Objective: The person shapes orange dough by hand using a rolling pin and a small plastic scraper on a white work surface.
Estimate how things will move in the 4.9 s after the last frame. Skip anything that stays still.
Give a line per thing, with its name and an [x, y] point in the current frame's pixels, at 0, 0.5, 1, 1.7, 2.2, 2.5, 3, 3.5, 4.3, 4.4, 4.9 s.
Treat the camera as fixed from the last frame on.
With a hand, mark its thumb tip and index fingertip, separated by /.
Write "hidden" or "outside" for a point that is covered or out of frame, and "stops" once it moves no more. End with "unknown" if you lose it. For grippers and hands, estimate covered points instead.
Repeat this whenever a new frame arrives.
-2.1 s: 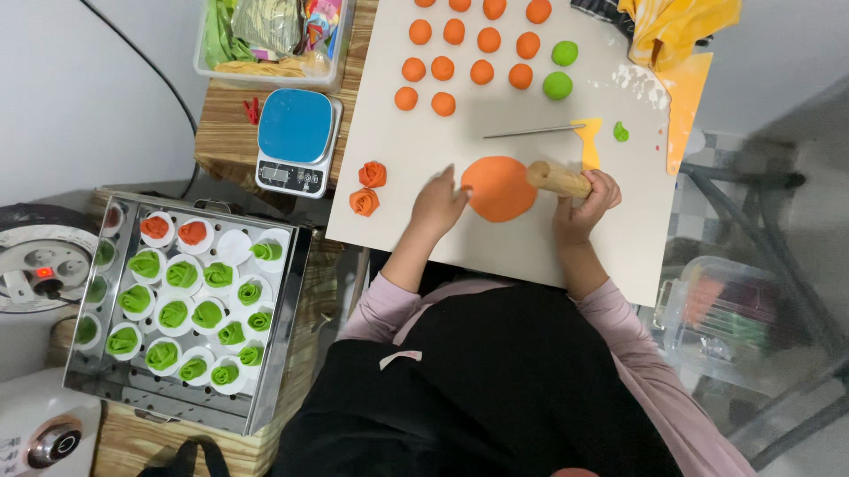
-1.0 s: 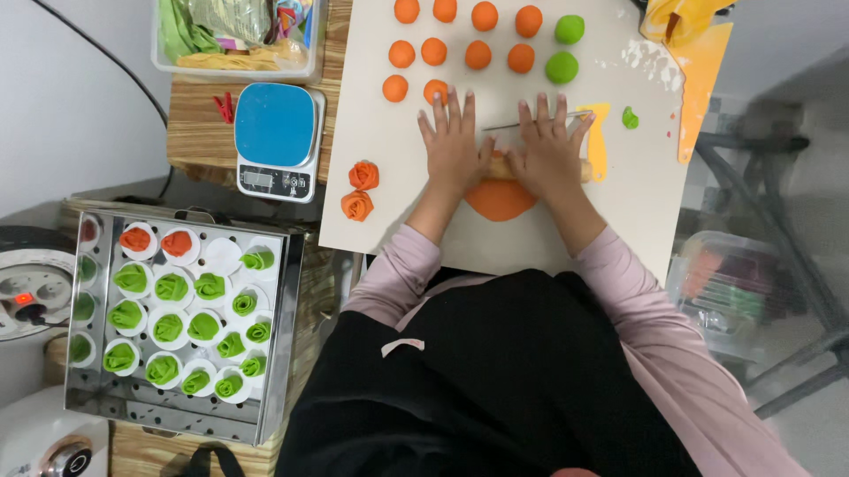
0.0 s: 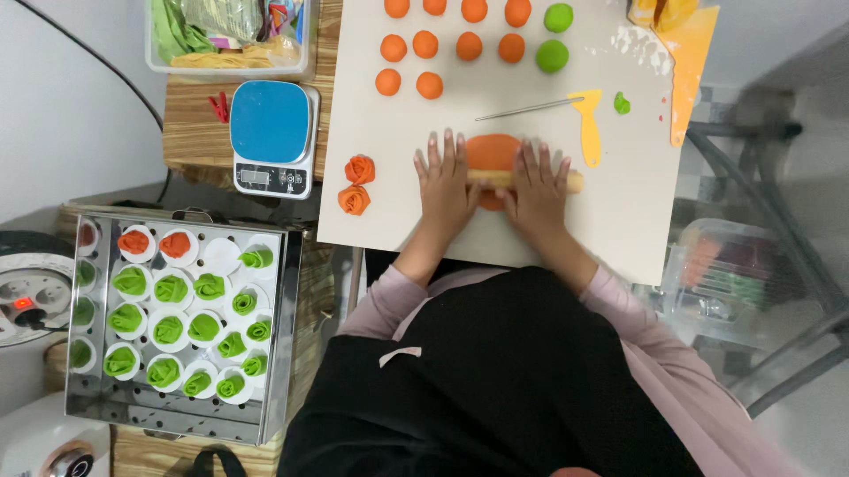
wooden rolling pin: [509, 180] [502, 189] [495, 151] [498, 180] [504, 207] [529, 166] [514, 132] [517, 111] stops
thin metal skewer: [529, 109] [529, 109] [529, 109] [529, 109] [529, 109] [529, 109] [529, 96] [538, 80] stops
left hand: [486, 180]/[461, 138] [491, 191]/[461, 147] [484, 104]/[456, 64] [488, 157]/[464, 116] [489, 202]/[454, 160] stops
right hand: [496, 192]/[517, 150] [495, 200]/[513, 159] [487, 108]/[515, 68] [493, 167]/[506, 123] [507, 193]/[506, 174] [531, 155]/[538, 135] [536, 125]/[537, 101] [572, 151]/[595, 141] [593, 150]/[608, 150] [594, 147]/[609, 147] [602, 140]/[620, 133]

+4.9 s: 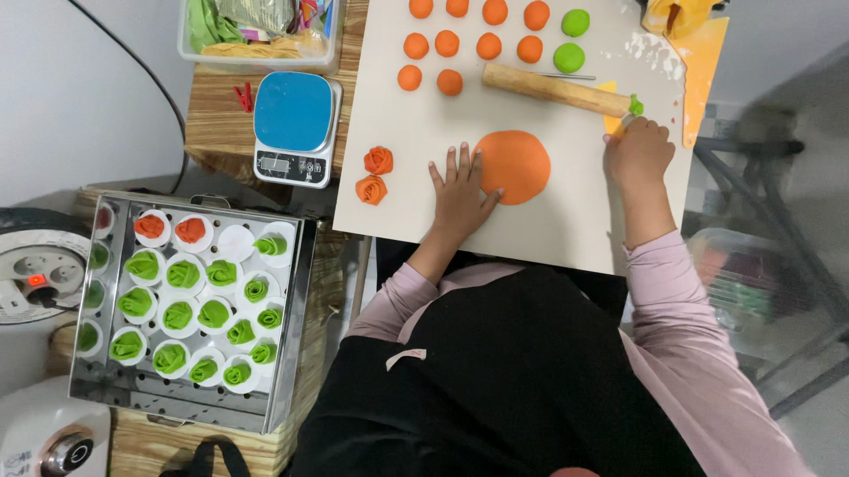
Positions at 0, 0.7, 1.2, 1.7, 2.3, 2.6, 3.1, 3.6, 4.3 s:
small yellow plastic scraper: [613, 121] [601, 112] [601, 113] [595, 102] [589, 139] [584, 143] [553, 168] [535, 167] [530, 163]
right hand: [616, 136]/[634, 131] [609, 133]/[623, 121] [631, 127]/[632, 115] [606, 99]/[617, 102] [587, 148]/[603, 145] [578, 153]/[589, 158] [545, 183]/[554, 170] [528, 181]/[539, 165] [526, 176]/[531, 167]

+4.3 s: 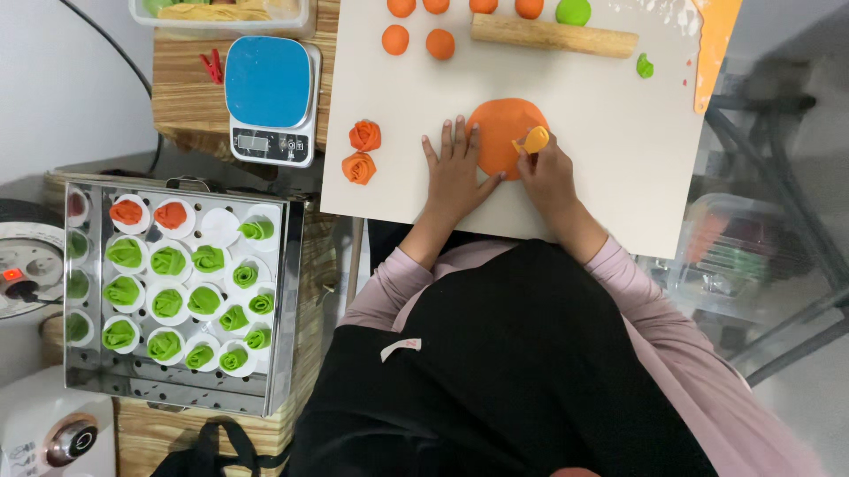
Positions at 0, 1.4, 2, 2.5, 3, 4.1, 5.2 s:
small yellow plastic scraper: [532, 140] [569, 126] [549, 120] [541, 122] [549, 121] [553, 94] [530, 89]
right hand: [526, 147]/[531, 137] [554, 132]/[561, 129] [538, 126]/[544, 126] [531, 125]/[539, 126] [535, 125]/[546, 123] [541, 104]/[544, 96] [523, 102]/[520, 94]

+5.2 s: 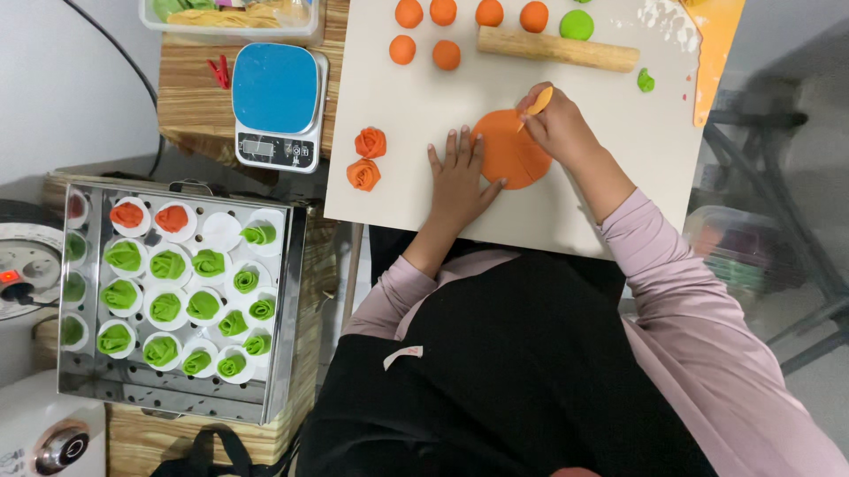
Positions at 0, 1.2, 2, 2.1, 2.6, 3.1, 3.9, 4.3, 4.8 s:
small yellow plastic scraper: [537, 105] [506, 122] [478, 93] [481, 81] [533, 172] [523, 167] [511, 166] [490, 198] [605, 151]
left hand: [504, 180]/[480, 135] [510, 194]/[498, 151] [507, 186]/[494, 149] [495, 177]/[489, 150] [478, 165]/[478, 148] [477, 166]/[477, 149] [478, 166]/[477, 145] [455, 165]/[459, 142] [473, 166]/[470, 146]
right hand: [530, 116]/[527, 109] [500, 128]/[496, 118] [493, 106]/[473, 103] [478, 101]/[473, 87] [515, 171]/[527, 160] [510, 169]/[518, 160] [501, 170]/[510, 162] [479, 200]/[484, 189] [597, 171]/[621, 139]

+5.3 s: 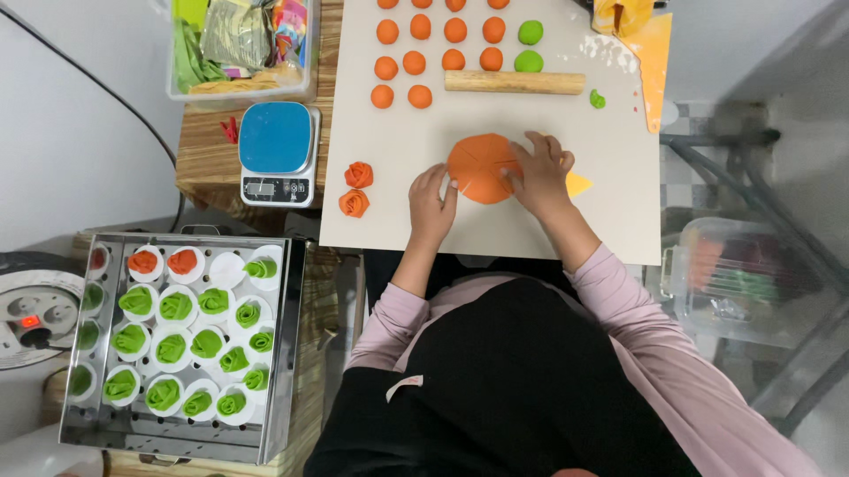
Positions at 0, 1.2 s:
left hand: [456, 181]/[449, 166] [491, 181]/[474, 153]
right hand: [507, 173]/[514, 148] [487, 179]/[485, 157]

